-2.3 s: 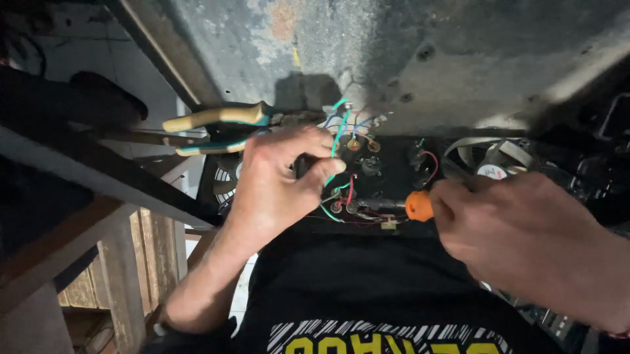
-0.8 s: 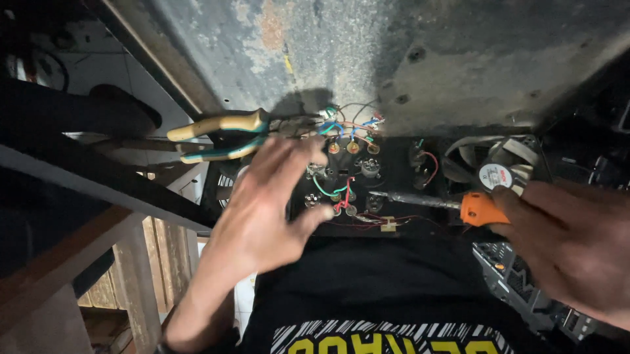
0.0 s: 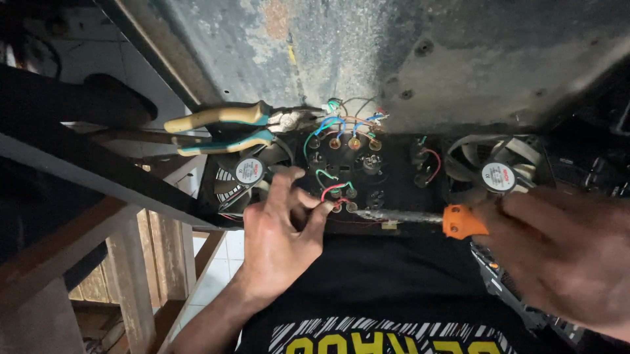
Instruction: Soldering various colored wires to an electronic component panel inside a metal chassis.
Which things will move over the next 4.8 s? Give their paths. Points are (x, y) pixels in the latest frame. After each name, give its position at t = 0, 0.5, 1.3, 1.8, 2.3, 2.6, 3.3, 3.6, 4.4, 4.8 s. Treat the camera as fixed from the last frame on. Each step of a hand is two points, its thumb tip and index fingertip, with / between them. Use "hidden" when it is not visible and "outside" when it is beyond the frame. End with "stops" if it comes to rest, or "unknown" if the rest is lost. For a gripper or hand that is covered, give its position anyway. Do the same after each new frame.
orange-handled soldering iron: (457, 221) (454, 220) (445, 217) (441, 221) (439, 224) (440, 225) (443, 227) stops
left hand: (325, 205)/(306, 176) (329, 204)/(312, 176) (326, 203)/(308, 176) (328, 202)/(310, 179) (330, 205)/(312, 182) (330, 203)/(310, 179) (330, 204)/(313, 182) (331, 205)/(315, 180) (340, 204)/(324, 169) (338, 202)/(320, 181)
right hand: (478, 238)/(466, 194) (489, 227)/(467, 202) (485, 210)/(465, 204) (474, 214)/(467, 206) (478, 224)/(468, 219) (478, 229)/(467, 219) (490, 234)/(467, 215) (485, 248)/(470, 218) (492, 239)/(465, 213) (493, 238)/(463, 214)

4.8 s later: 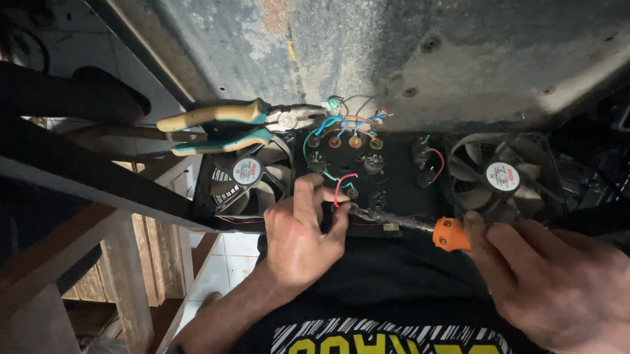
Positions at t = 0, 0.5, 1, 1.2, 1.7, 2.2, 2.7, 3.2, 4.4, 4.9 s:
orange-handled soldering iron: (447, 234) (448, 235) (446, 235) (445, 233) (448, 239) (449, 234) (448, 236) (469, 228) (484, 200) (492, 197)
short red wire: (338, 188) (338, 188) (346, 200) (343, 195) (343, 195) (340, 191) (341, 193) (332, 197) (368, 207) (347, 198)
left hand: (340, 203)/(322, 182) (342, 205)/(323, 181) (348, 207)/(328, 188) (344, 205)/(326, 181) (345, 207)/(328, 180) (342, 205)/(326, 178) (343, 205)/(330, 182) (339, 209)/(319, 189) (371, 207)/(363, 192) (341, 206)/(332, 171)
right hand: (500, 242)/(469, 217) (497, 245)/(470, 218) (496, 253)/(472, 218) (482, 235)/(465, 214) (490, 245)/(472, 221) (505, 248)/(472, 217) (479, 233)/(471, 222) (494, 220)/(496, 209) (500, 226)/(506, 180) (495, 212)/(531, 215)

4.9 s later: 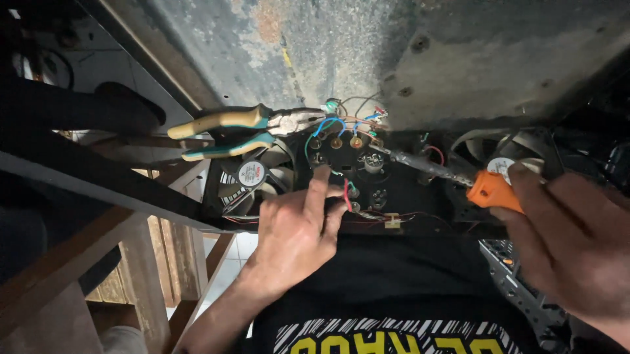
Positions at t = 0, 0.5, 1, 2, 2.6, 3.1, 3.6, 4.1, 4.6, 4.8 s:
orange-handled soldering iron: (486, 190) (477, 194) (471, 207) (432, 214) (432, 212) (442, 209) (437, 212) (437, 212) stops
short red wire: (346, 196) (342, 199) (326, 184) (312, 202) (315, 204) stops
left hand: (341, 204)/(330, 170) (332, 229)/(329, 203) (336, 200)/(310, 163) (317, 201)/(293, 190) (317, 204)/(294, 203) (319, 206)/(295, 196) (319, 205)/(296, 197) (319, 206)/(295, 197) (318, 207)/(294, 194) (319, 208)/(297, 199)
right hand: (489, 204)/(526, 206) (491, 214)/(507, 184) (489, 230)/(496, 193) (453, 229)/(446, 199) (445, 219)/(433, 215) (467, 220)/(448, 199) (461, 222)/(452, 212) (455, 220)/(448, 218) (460, 225)/(441, 211) (467, 229)/(439, 212)

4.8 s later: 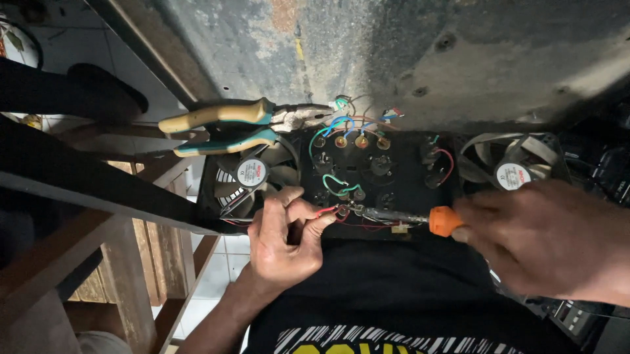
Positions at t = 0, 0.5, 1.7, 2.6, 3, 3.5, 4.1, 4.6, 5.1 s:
orange-handled soldering iron: (443, 221) (441, 224) (481, 189) (475, 211) (484, 201) (452, 221) (442, 217) stops
short red wire: (323, 210) (318, 202) (302, 167) (303, 87) stops
kinked green wire: (330, 188) (330, 188) hidden (330, 193) (356, 170) (345, 167) (336, 174) (325, 185) (325, 188)
left hand: (329, 214)/(305, 204) (331, 207)/(303, 194) (309, 178)/(263, 154) (317, 193)/(312, 144) (365, 171)/(357, 149) (354, 149)/(347, 158) (336, 152)/(330, 163) (322, 168)/(315, 170) (322, 173)/(312, 167)
right hand: (479, 237)/(449, 218) (465, 245)/(468, 220) (492, 221)/(506, 166) (479, 222)/(500, 204) (500, 216)/(506, 193) (476, 230)/(476, 208) (474, 229)/(472, 214) (473, 227)/(465, 213) (481, 231)/(441, 214)

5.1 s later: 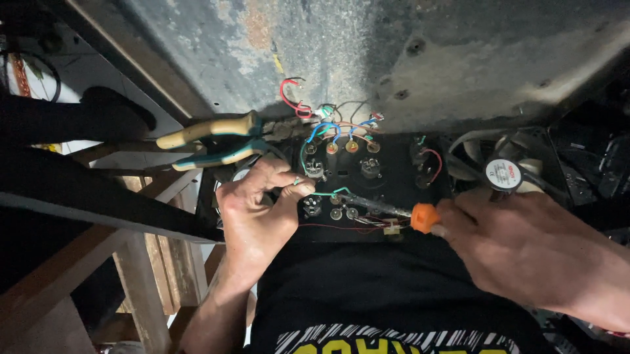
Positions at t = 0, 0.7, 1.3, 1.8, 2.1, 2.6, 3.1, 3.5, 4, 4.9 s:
orange-handled soldering iron: (424, 217) (421, 226) (422, 225) (424, 226) (424, 227) (422, 231) (419, 231) (419, 227) (419, 226) (425, 235)
kinked green wire: (315, 193) (322, 191) (312, 183) (318, 182) (314, 188) (315, 190) (313, 190) (315, 191) (319, 177) (311, 189)
left hand: (306, 180)/(295, 174) (325, 194)/(314, 163) (321, 185)/(315, 158) (307, 180)/(302, 161) (310, 186)/(301, 168) (312, 189)/(303, 168) (311, 190)/(304, 170) (320, 194)/(315, 168) (319, 180)/(314, 154) (311, 189)/(301, 166)
right hand: (466, 229)/(427, 213) (433, 256)/(439, 224) (433, 247)/(439, 217) (444, 247)/(437, 219) (434, 250)/(441, 215) (435, 256)/(437, 219) (428, 252)/(432, 217) (460, 248)/(435, 216) (465, 241)/(437, 215) (468, 257)/(445, 221)

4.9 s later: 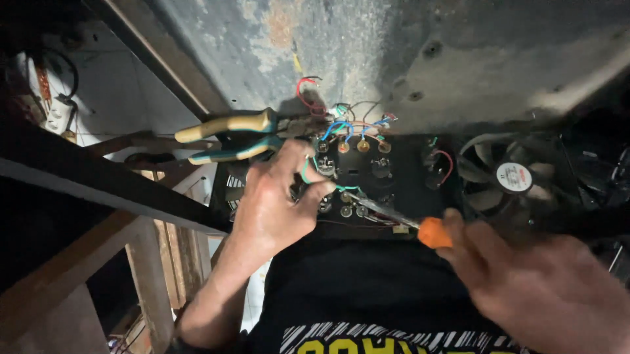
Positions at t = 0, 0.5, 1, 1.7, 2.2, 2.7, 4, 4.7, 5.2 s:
orange-handled soldering iron: (433, 232) (460, 213) (440, 216) (438, 213) (460, 192) (457, 204) (463, 186) (450, 186) (447, 189)
kinked green wire: (323, 183) (344, 163) (340, 163) (319, 172) (311, 198) (330, 163) (314, 213) (323, 175) (327, 174)
left hand: (323, 182)/(314, 160) (334, 159)/(334, 133) (301, 153)/(324, 126) (299, 166)/(302, 141) (289, 199)/(293, 179) (310, 152)/(311, 128) (293, 223)/(310, 193) (287, 163)/(292, 146) (295, 161)/(300, 148)
right hand: (476, 255)/(454, 218) (492, 210)/(473, 195) (467, 214)/(449, 207) (437, 204)/(465, 223) (495, 193)/(482, 176) (463, 202)/(475, 195) (513, 193)/(480, 170) (507, 204)/(489, 181) (513, 208)/(501, 210)

